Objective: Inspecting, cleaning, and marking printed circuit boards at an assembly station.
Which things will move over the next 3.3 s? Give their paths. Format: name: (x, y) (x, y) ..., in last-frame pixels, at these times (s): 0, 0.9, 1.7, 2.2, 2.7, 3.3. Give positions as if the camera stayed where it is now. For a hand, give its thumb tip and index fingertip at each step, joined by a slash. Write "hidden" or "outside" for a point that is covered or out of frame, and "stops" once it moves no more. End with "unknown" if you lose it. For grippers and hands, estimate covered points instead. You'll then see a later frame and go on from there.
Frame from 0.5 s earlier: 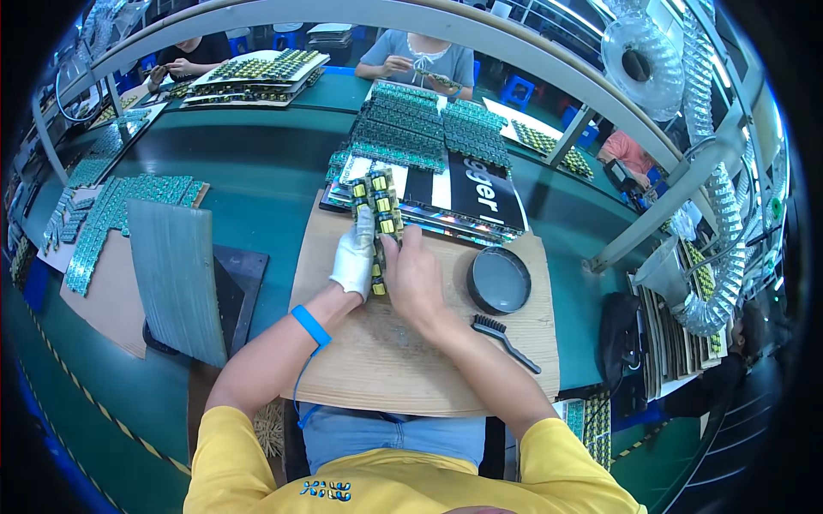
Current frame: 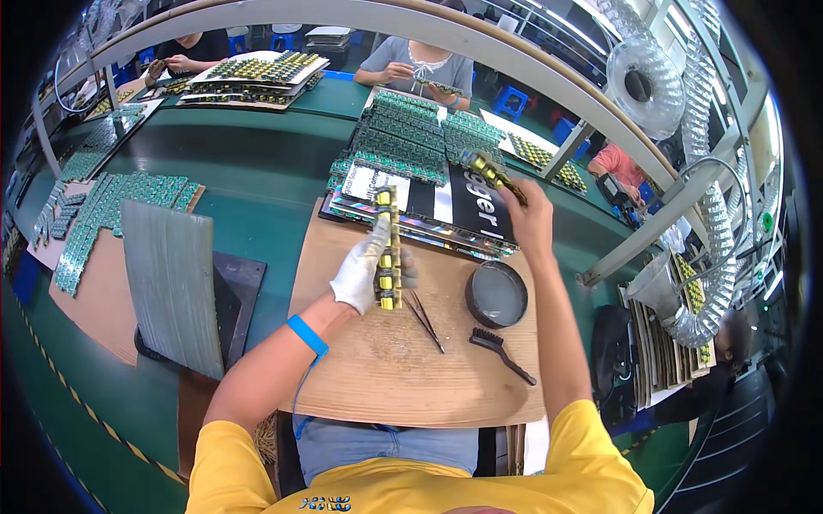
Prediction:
narrow circuit board strip with yellow components: (387, 247) (455, 265) (483, 186) stops
wide green circuit board panel: hidden hidden hidden hidden (529, 207) (550, 285)
left hand: (378, 220)/(400, 245) (405, 243)/(441, 270) (397, 237)/(429, 267) (388, 236)/(421, 266) (388, 239)/(419, 265) (413, 274)/(425, 281)
right hand: (507, 185)/(509, 183) (481, 246)/(473, 231) (484, 194)/(491, 179) (515, 188)/(525, 191) (549, 202)/(548, 206) (594, 295)/(587, 298)

